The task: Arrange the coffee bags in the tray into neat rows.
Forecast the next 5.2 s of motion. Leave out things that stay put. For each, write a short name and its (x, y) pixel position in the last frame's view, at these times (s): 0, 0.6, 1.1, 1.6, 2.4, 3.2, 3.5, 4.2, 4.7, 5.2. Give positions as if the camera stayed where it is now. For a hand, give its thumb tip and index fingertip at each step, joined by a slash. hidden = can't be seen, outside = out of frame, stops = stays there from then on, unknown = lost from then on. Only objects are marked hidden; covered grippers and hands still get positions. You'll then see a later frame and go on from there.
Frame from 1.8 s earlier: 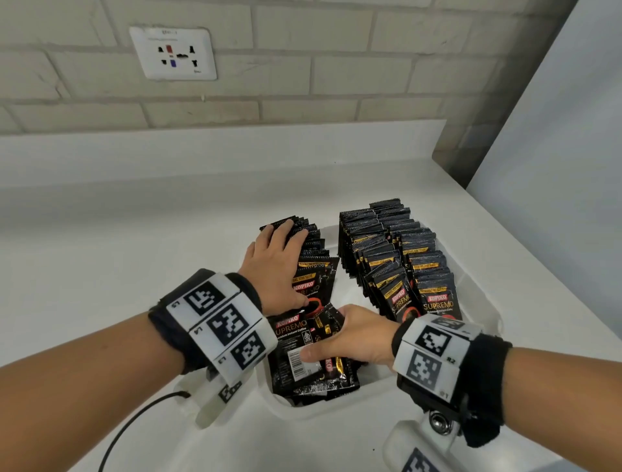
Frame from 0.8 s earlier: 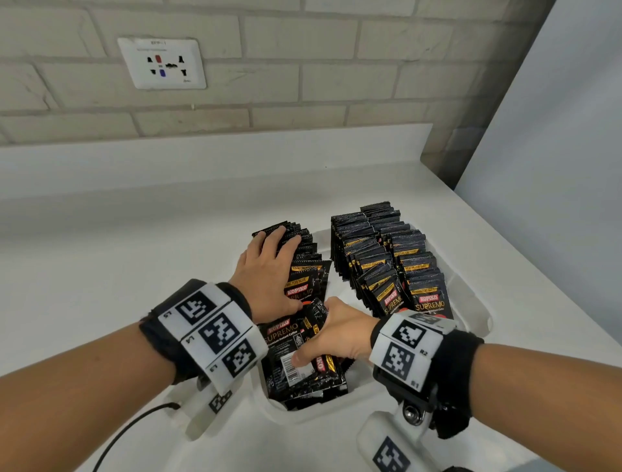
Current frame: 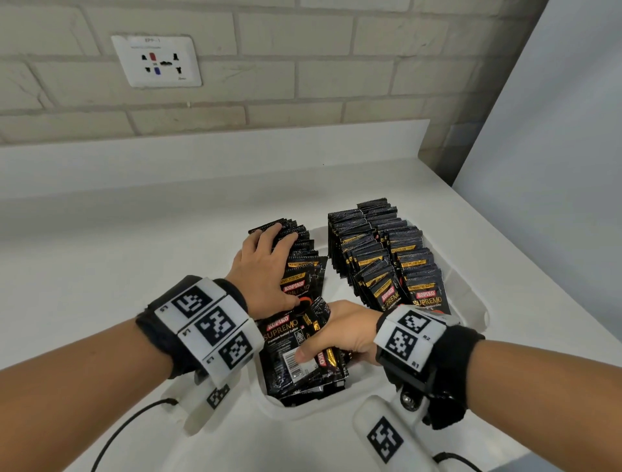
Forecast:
bunch of black coffee sachets: (304, 353) (346, 328) (490, 314) (498, 295) hidden (388, 262) (344, 264) (331, 278) (309, 276) (300, 273)
black Kopiko coffee sachet: hidden hidden hidden hidden hidden hidden (369, 285) (374, 298) (356, 323) (358, 319)
left hand: (306, 297)/(296, 224) (309, 290)/(297, 224) (317, 297)/(270, 216) (309, 306)/(282, 251) (330, 269)/(274, 209) (416, 308)/(385, 206) (369, 294)/(376, 268) (372, 288)/(375, 273) (357, 308)/(337, 270) (323, 285)/(319, 258)
right hand: (284, 374)/(294, 346) (347, 338)/(333, 315) (481, 317)/(449, 305) (478, 275)/(479, 284) unknown

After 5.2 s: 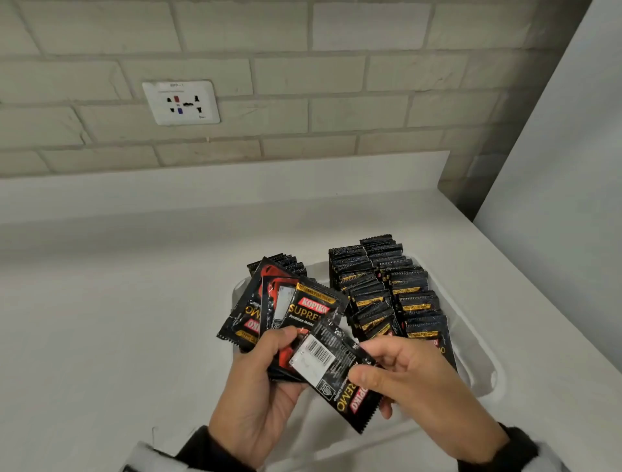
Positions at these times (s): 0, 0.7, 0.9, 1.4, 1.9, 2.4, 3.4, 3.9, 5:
bunch of black coffee sachets: (280, 319) (283, 325) (289, 334) (284, 322) (290, 322) (270, 317) (146, 287) (188, 287) (281, 308)
black Kopiko coffee sachet: (337, 375) (378, 314) (374, 352) (323, 346) (330, 355) (318, 346) (300, 353) (306, 368) (306, 394)
black Kopiko coffee sachet: hidden hidden hidden hidden hidden hidden (167, 296) (212, 302) (347, 259)
left hand: (300, 336)/(305, 302) (311, 351)/(298, 304) (316, 350)/(319, 329) (314, 356)/(332, 309) (334, 357)/(332, 321) (291, 326)/(302, 298) (150, 299)/(172, 262) (202, 290)/(215, 268) (289, 310)/(299, 291)
right hand: (343, 380)/(337, 368) (392, 323)/(394, 316) (403, 336)/(390, 343) (361, 336)/(342, 331) (326, 355)/(338, 352) (313, 341)/(324, 284) (294, 334)/(281, 321) (302, 334)/(281, 304) (375, 278)/(376, 261)

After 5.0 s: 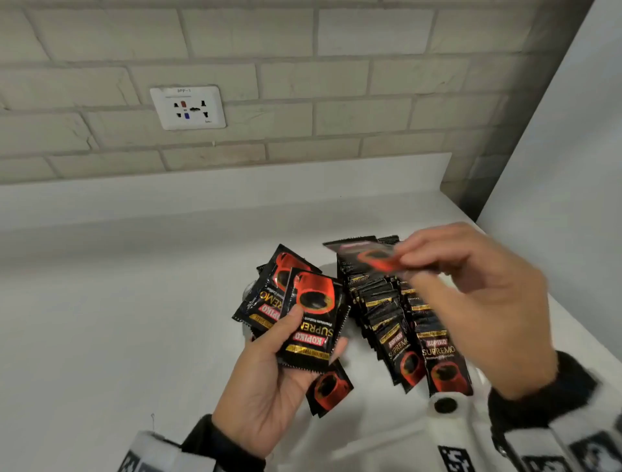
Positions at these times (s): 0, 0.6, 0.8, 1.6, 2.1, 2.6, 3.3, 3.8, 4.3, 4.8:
bunch of black coffee sachets: (294, 308) (296, 297) (295, 296) (311, 307) (260, 296) (212, 283) (280, 310) (285, 312) (245, 311) (238, 325)
black Kopiko coffee sachet: (374, 257) (331, 312) (338, 327) (380, 324) (374, 350) (318, 369) (320, 376) (320, 376) (320, 376) hidden
black Kopiko coffee sachet: hidden hidden hidden hidden hidden hidden (283, 295) (339, 283) (347, 332) (317, 375)
left hand: (304, 310)/(312, 292) (324, 313)/(343, 298) (333, 329)/(338, 300) (328, 328)/(333, 311) (268, 311)/(269, 289) (226, 299)/(225, 268) (290, 326)/(296, 302) (316, 331)/(305, 302) (258, 330)/(264, 302) (256, 376)/(259, 317)
right hand: (393, 277)/(395, 260) (332, 376)/(314, 351) (359, 317)/(376, 281) (358, 303)/(354, 301) (365, 333)/(362, 328) (306, 350)/(315, 330) (311, 283)/(316, 256) (335, 291)/(346, 274) (332, 318)/(333, 323) (326, 365)/(333, 347)

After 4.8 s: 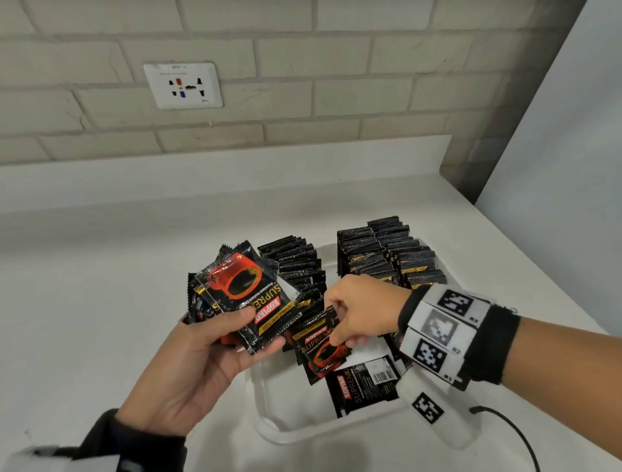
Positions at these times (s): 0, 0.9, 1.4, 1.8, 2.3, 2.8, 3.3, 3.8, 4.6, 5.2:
bunch of black coffee sachets: (243, 297) (296, 304) (289, 307) (307, 306) (302, 306) (301, 303) (300, 310) (339, 292) (353, 278) (349, 276)
black Kopiko coffee sachet: (363, 385) (363, 385) (363, 385) (365, 392) (357, 393) (364, 401) (430, 313) (427, 327) (411, 312) (405, 310)
left hand: (263, 343)/(263, 291) (311, 326)/(310, 290) (300, 329)/(303, 293) (319, 322)/(321, 288) (316, 321)/(313, 285) (316, 318)/(312, 284) (322, 326)/(312, 292) (353, 302)/(351, 285) (373, 286)/(359, 266) (368, 285)/(354, 263)
right hand: (328, 340)/(335, 323) (361, 370)/(356, 372) (318, 371)/(306, 358) (331, 388)/(333, 372) (360, 433)/(328, 361) (354, 432)/(326, 388) (415, 295)/(392, 289) (407, 297)/(389, 290) (396, 291)/(378, 284) (390, 289)/(375, 286)

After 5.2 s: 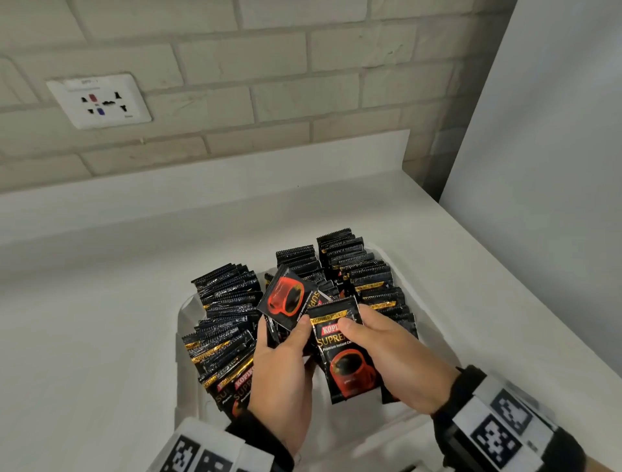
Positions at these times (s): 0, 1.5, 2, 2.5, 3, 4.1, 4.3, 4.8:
bunch of black coffee sachets: (292, 307) (237, 344) (260, 358) (249, 365) (200, 351) (236, 366) (225, 364) (141, 365)
black Kopiko coffee sachet: (344, 350) (346, 381) (330, 439) (330, 439) hidden hidden hidden hidden
black Kopiko coffee sachet: hidden (234, 333) (277, 339) (380, 283) (358, 395) (324, 436) stops
black Kopiko coffee sachet: hidden hidden hidden (255, 367) (197, 354) (268, 376) (267, 392) (277, 349)
left hand: (312, 317)/(299, 290) (242, 365)/(253, 316) (287, 374)/(289, 329) (265, 363)/(273, 333) (203, 351)/(220, 330) (272, 388)/(281, 344) (276, 404)/(275, 343) (170, 357)/(174, 340)
right hand: (336, 319)/(320, 316) (336, 330)/(342, 323) (275, 382)/(300, 339) (382, 355)/(367, 285) (348, 369)/(327, 348) (279, 364)/(280, 315) (253, 365)/(251, 328) (274, 316)/(268, 303)

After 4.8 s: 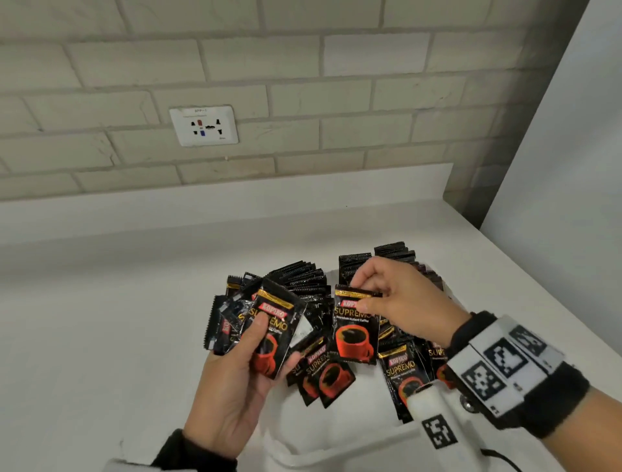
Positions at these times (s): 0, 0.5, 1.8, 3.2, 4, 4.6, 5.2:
bunch of black coffee sachets: (255, 321) (245, 329) (222, 304) (282, 300) (300, 306) (322, 310) (317, 297)
black Kopiko coffee sachet: (356, 325) (326, 374) (336, 390) hidden hidden hidden hidden
pair of black Kopiko coffee sachets: (270, 329) (263, 342) (317, 338) (348, 388) stops
small stack of black coffee sachets: hidden hidden (240, 294) (327, 318) (368, 325) (388, 312) (356, 297)
left hand: (280, 315)/(274, 308) (261, 325)/(260, 313) (235, 296)/(237, 282) (319, 315)/(322, 294) (341, 316)/(315, 307) (330, 310)/(348, 313) (372, 296)/(365, 286)
right hand: (350, 301)/(350, 287) (315, 348)/(298, 336) (316, 313)/(306, 286) (315, 324)/(323, 304) (353, 335)/(350, 314) (376, 314)/(370, 308) (328, 332)/(359, 312)

